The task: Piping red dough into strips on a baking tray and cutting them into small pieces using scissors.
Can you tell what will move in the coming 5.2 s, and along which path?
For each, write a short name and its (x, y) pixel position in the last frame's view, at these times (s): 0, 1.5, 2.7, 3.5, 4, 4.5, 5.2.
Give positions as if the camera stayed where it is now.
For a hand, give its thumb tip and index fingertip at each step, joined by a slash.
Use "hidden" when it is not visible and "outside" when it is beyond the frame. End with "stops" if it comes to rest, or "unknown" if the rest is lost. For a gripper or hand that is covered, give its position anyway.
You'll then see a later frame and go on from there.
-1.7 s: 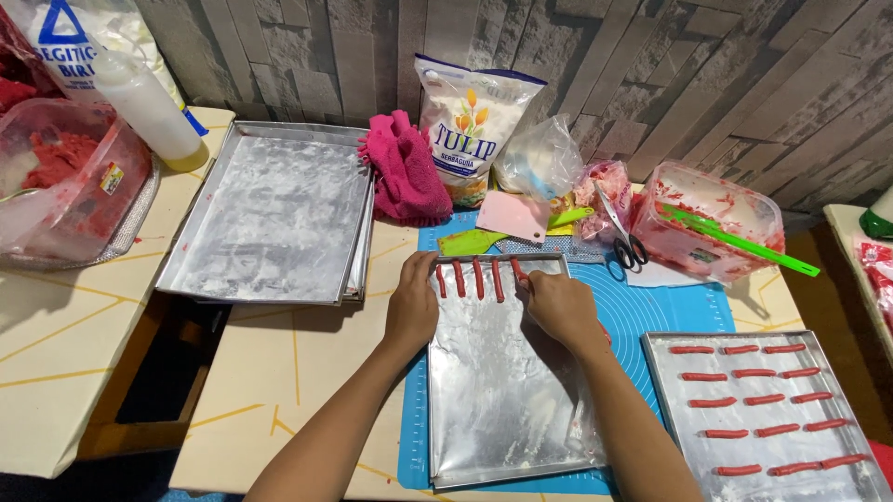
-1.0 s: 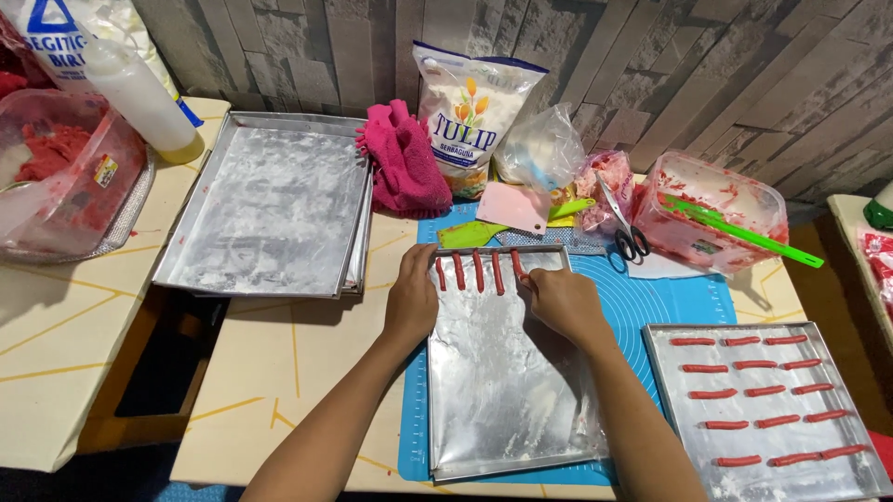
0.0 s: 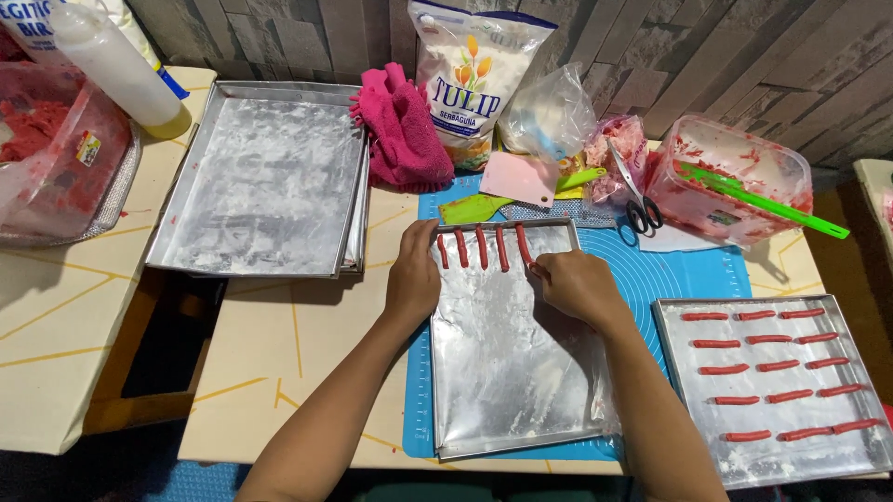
clear piping bag of red dough: (593, 318) (622, 317) (505, 298) (523, 287) (529, 297) (536, 299) (541, 307)
left hand: (424, 253)/(435, 221) (424, 252)/(434, 218) (488, 336)/(479, 322) (504, 340)/(485, 354) (508, 345)/(488, 355) (511, 346)/(497, 356) (510, 350)/(497, 359)
right hand: (543, 271)/(544, 284) (572, 262)/(576, 283) (533, 252)/(513, 223) (489, 290)/(514, 300) (508, 286)/(521, 267) (514, 281)/(536, 280) (533, 269)/(554, 271)

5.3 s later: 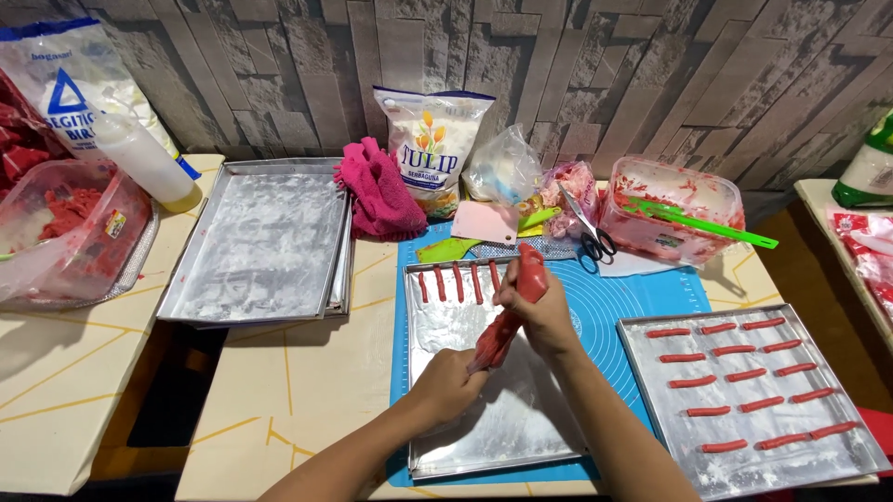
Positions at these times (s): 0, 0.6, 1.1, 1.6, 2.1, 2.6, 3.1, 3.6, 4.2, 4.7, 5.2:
clear piping bag of red dough: (504, 328) (509, 333) (515, 329) (564, 332) (554, 341) (549, 339) (546, 339) (546, 341) (547, 343) (552, 346) (555, 348)
left hand: (480, 373)/(470, 384) (482, 375)/(471, 385) (487, 372)/(472, 382) (513, 406)/(530, 405) (516, 405)/(534, 404) (515, 403)/(532, 385) stops
right hand: (494, 295)/(508, 280) (504, 286)/(517, 293) (524, 268)/(518, 285) (553, 269)/(550, 250) (540, 279)/(541, 287) (531, 278)/(538, 282) (527, 276)/(537, 282) (528, 275)/(537, 284) (526, 279)/(535, 288) (529, 285)/(535, 289) (533, 290)/(537, 295)

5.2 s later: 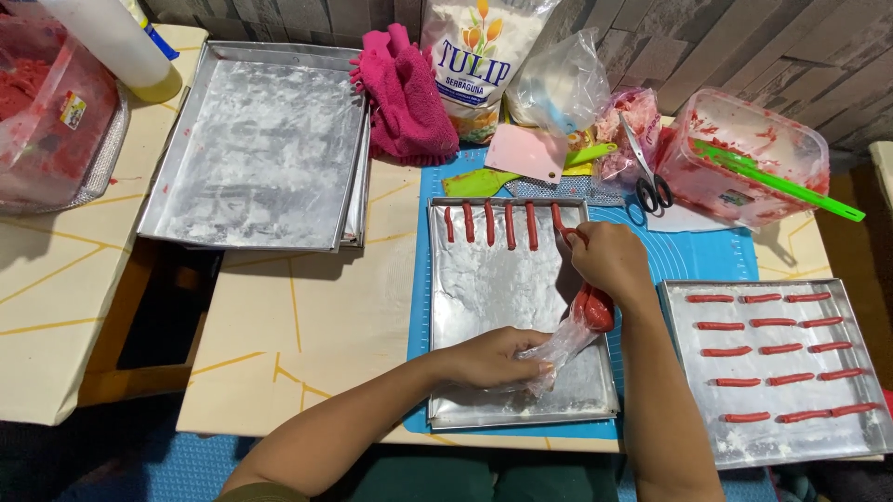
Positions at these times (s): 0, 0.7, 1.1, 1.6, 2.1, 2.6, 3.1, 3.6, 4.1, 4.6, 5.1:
clear piping bag of red dough: (593, 307) (596, 308) (597, 308) (596, 309) (595, 309) (600, 302) (566, 283) (470, 243) (418, 212) (433, 217) (503, 262)
metal baking tray with one row of dough strips: (518, 310) (518, 310) (518, 310) (518, 310) (518, 310) (518, 310) (518, 310) (518, 310) (528, 310) (535, 250) (549, 258)
left hand: (550, 366)/(565, 343) (550, 372)/(567, 349) (549, 372)/(568, 351) (550, 373)/(568, 352) (550, 371)/(566, 349) (547, 370)/(566, 337) (553, 359)/(560, 293) (478, 268)/(479, 224) (432, 227)/(426, 189) (446, 237)/(440, 195) (513, 305)/(508, 233)
right hand: (574, 239)/(574, 244) (576, 248)/(576, 247) (576, 252)/(574, 251) (574, 255)/(569, 257) (573, 259)/(572, 266) (589, 235)/(584, 249) (627, 196)/(604, 202) (603, 223)/(611, 233) (596, 257)/(606, 272) (620, 201)/(621, 201) (533, 231)/(526, 201)

